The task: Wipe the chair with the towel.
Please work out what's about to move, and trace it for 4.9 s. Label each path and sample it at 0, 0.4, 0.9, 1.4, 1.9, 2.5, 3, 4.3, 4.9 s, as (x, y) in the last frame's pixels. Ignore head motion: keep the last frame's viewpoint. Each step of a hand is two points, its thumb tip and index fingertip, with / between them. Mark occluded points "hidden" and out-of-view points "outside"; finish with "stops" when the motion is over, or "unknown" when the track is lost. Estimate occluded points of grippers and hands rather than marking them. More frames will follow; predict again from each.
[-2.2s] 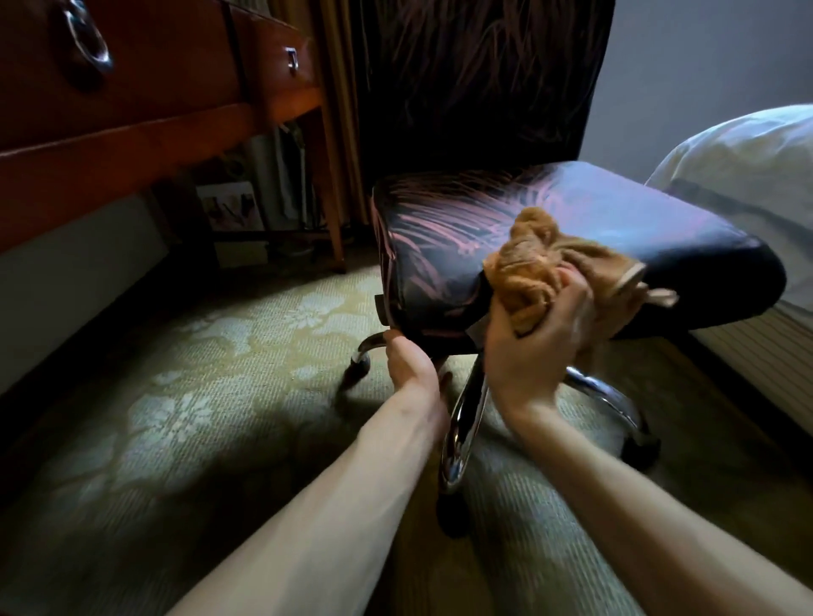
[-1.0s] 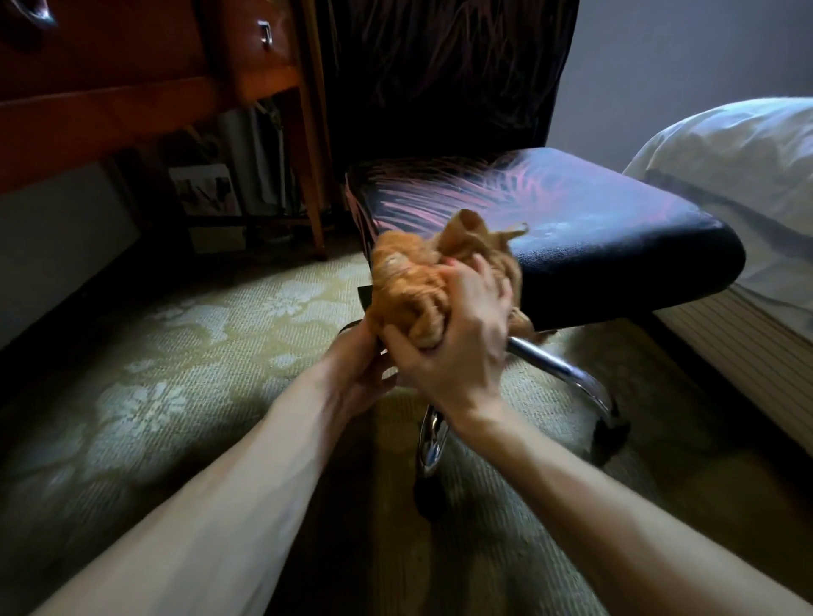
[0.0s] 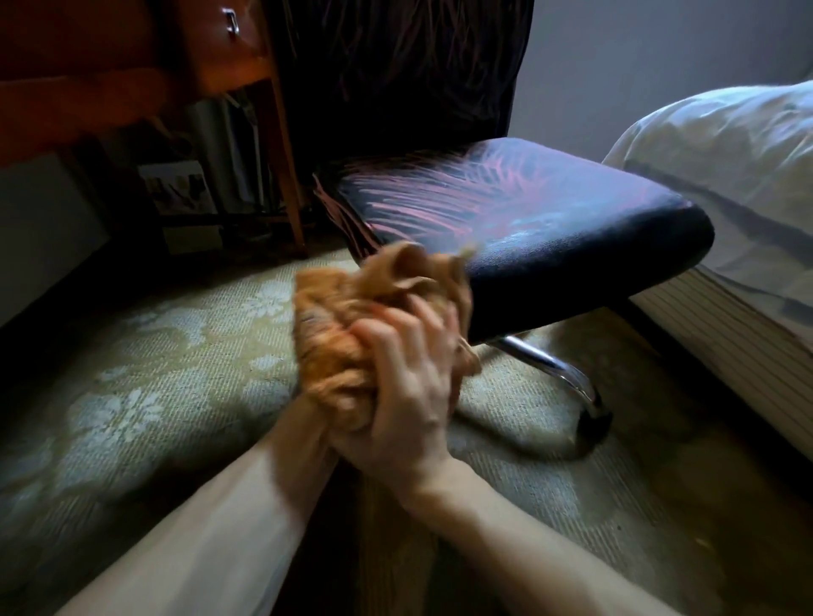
orange towel: (375, 324) (544, 236) (635, 280) (663, 293) (665, 267) (676, 277) (563, 268) (645, 268) (475, 279)
right hand: (323, 378)/(354, 323) (541, 233)/(594, 219) (651, 288)/(703, 276) (646, 301)/(706, 291) (633, 270)/(685, 267) (661, 272)/(706, 267) (517, 285)/(558, 264) (676, 263)/(743, 255) (490, 283)/(514, 273)

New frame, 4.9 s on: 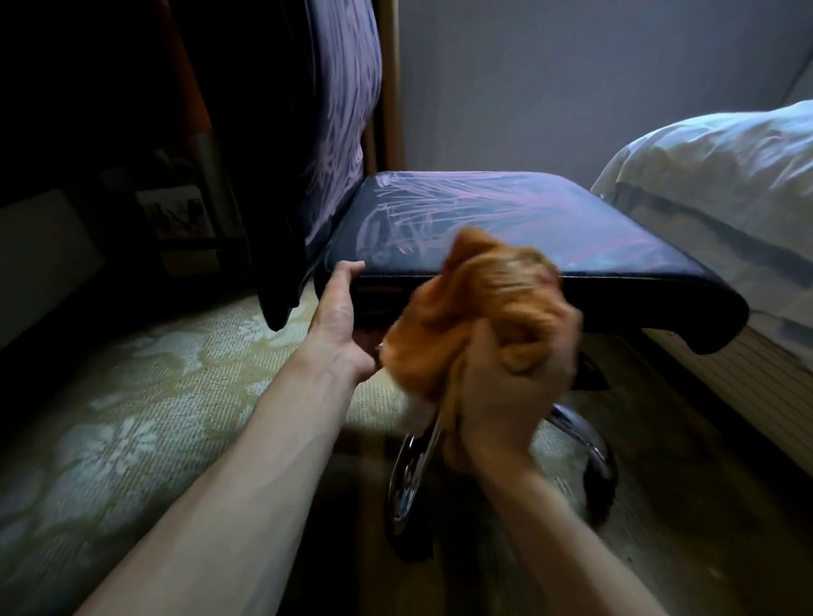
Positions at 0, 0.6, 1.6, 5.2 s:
orange towel: (476, 311) (409, 297) (351, 329) (297, 100)
black swivel chair with chalk marks: (445, 222) (453, 228) (442, 233) (437, 237)
left hand: (377, 262)/(400, 281) (352, 268)/(374, 286) (335, 312)/(360, 322) (302, 324)/(330, 343)
right hand: (491, 316)/(515, 304) (357, 317)/(390, 279) (342, 356)/(350, 317) (322, 95)/(341, 17)

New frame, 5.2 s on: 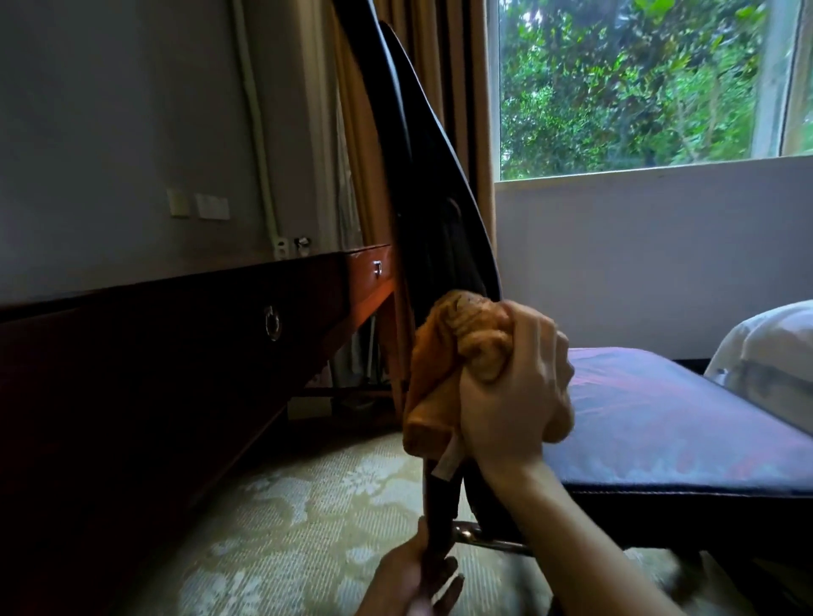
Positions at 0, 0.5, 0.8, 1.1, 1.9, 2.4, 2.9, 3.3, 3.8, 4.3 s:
orange towel: (464, 362) (462, 289) (465, 334) (443, 169) (411, 121) (422, 280) (413, 83) (524, 390) (522, 537) (512, 509)
black swivel chair with chalk marks: (559, 438) (497, 431) (515, 447) (501, 381) (496, 368) (508, 414) (505, 327) (496, 294) (511, 400) (513, 390)
left hand: (434, 514)/(458, 537) (400, 451)/(386, 444) (426, 367)/(406, 330) (406, 382)/(401, 331) (413, 391)/(418, 335) (403, 363)/(423, 352) (431, 371)/(461, 358) (435, 388)/(448, 412) (469, 351)/(468, 353) (476, 352)/(457, 351)
right hand: (480, 357)/(497, 317) (470, 278)/(485, 229) (469, 327)/(476, 293) (432, 174)/(414, 113) (402, 104)/(373, 36) (394, 294)/(394, 255) (370, 129)/(372, 91) (489, 441)/(479, 420) (502, 594)/(480, 590) (484, 559)/(467, 562)

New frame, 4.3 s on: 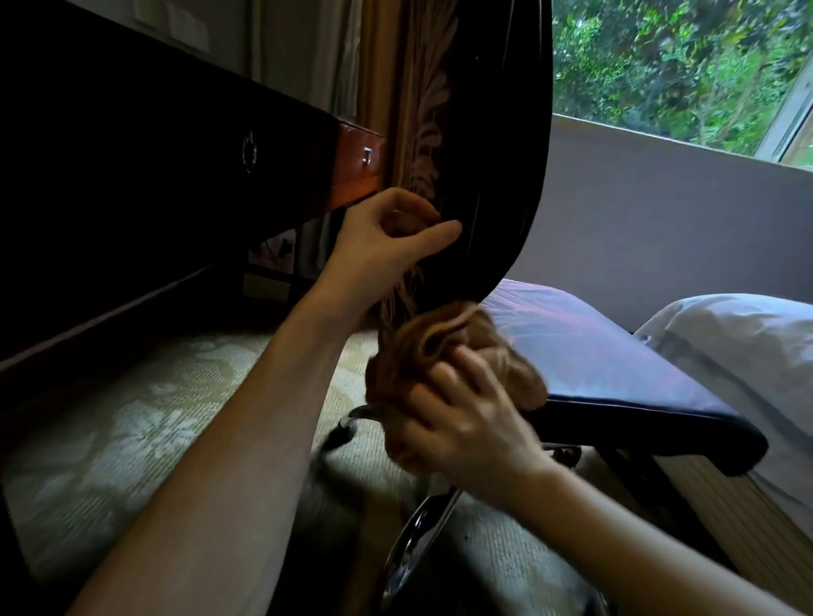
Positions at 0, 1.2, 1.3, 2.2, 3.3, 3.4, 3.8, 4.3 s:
orange towel: (445, 375) (593, 468) (606, 477) (651, 469) (479, 413) (538, 427) (757, 507) (682, 474)
black swivel chair with chalk marks: (476, 273) (560, 216) (571, 250) (570, 279) (581, 276) (587, 274) (587, 267) (581, 270)
left hand: (453, 230)/(435, 225) (673, 276)/(600, 268) (537, 247)/(509, 265) (338, 315)/(356, 323) (347, 322)/(361, 340) (346, 318)/(358, 340) (352, 315)/(368, 338) (355, 317)/(367, 330)

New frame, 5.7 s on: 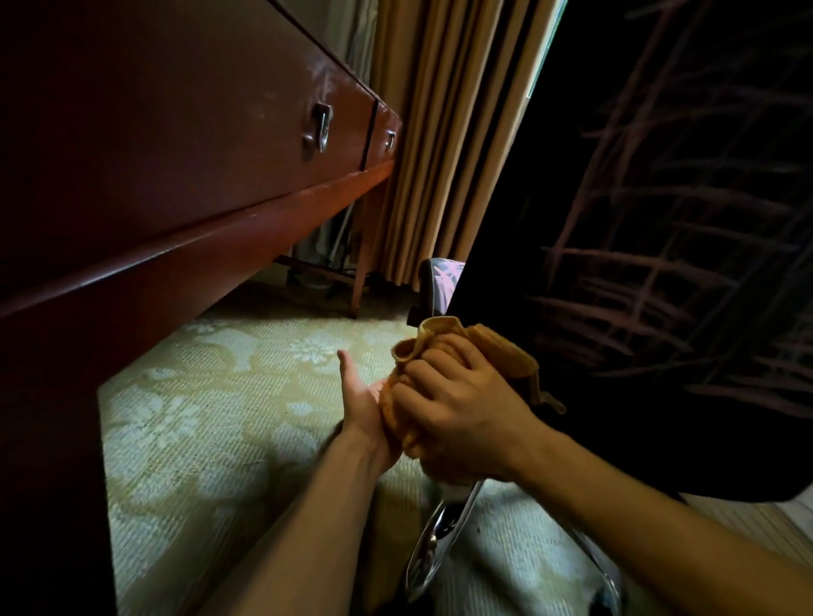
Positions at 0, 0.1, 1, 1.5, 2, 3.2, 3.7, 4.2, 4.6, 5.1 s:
orange towel: (457, 381) (473, 345) (517, 362) (581, 343) (675, 300) (539, 362) (521, 335) (560, 299) (699, 282) (594, 409)
black swivel chair with chalk marks: (648, 267) (660, 257) (680, 263) (722, 259) (723, 230) (697, 243) (719, 239) (742, 236) (761, 195) (717, 230)
left hand: (350, 341)/(434, 356) (355, 341)/(433, 356) (436, 246)/(467, 286) (486, 262)/(488, 301) (467, 253)/(480, 290) (466, 259)/(482, 278) unknown
right hand: (416, 419)/(407, 390) (408, 362)/(410, 347) (458, 381)/(488, 346) (537, 343)/(550, 318) (623, 296)/(646, 262) (484, 356)/(482, 333) (468, 353)/(487, 312) (509, 316)/(527, 269) (671, 279)/(677, 229) (559, 406)/(551, 378)

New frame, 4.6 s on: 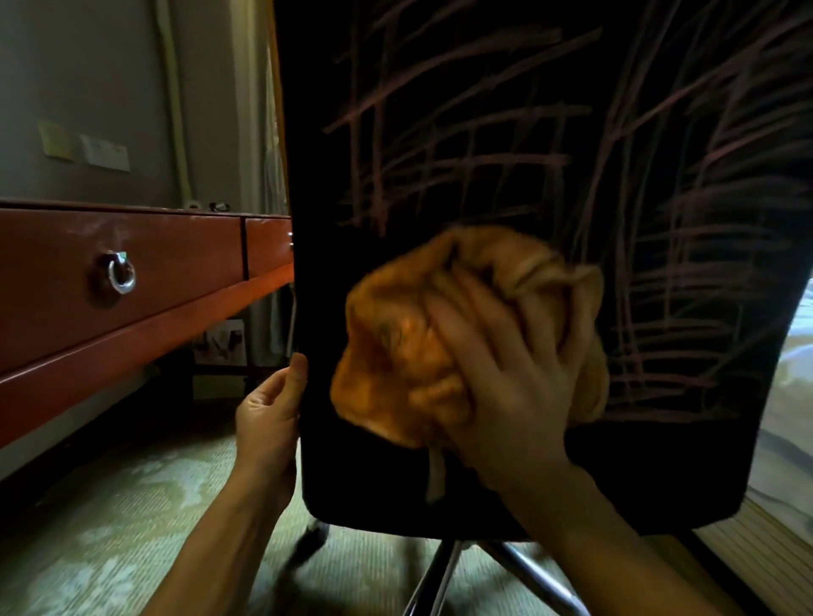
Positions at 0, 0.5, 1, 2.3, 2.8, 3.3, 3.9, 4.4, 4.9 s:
orange towel: (464, 333) (454, 478) (454, 402) (502, 415) (557, 471) (597, 343) (630, 280) (682, 381) (680, 491)
black swivel chair with chalk marks: (540, 229) (532, 263) (533, 269) (515, 225) (499, 249) (492, 250) (497, 264) (507, 266) (512, 273)
left hand: (305, 362)/(327, 372) (289, 351)/(299, 364) (286, 348)/(296, 366) (379, 407)/(349, 357) (473, 407)/(448, 353) (460, 405)/(445, 360) (500, 389)/(486, 349) (497, 387)/(485, 343) (495, 389)/(489, 342)
right hand: (429, 339)/(434, 287) (414, 486)/(403, 456) (413, 415)/(413, 369) (459, 436)/(448, 386) (517, 492)/(510, 437) (591, 362)/(603, 299) (620, 294)/(629, 241) (672, 386)/(677, 332) (679, 494)/(686, 446)

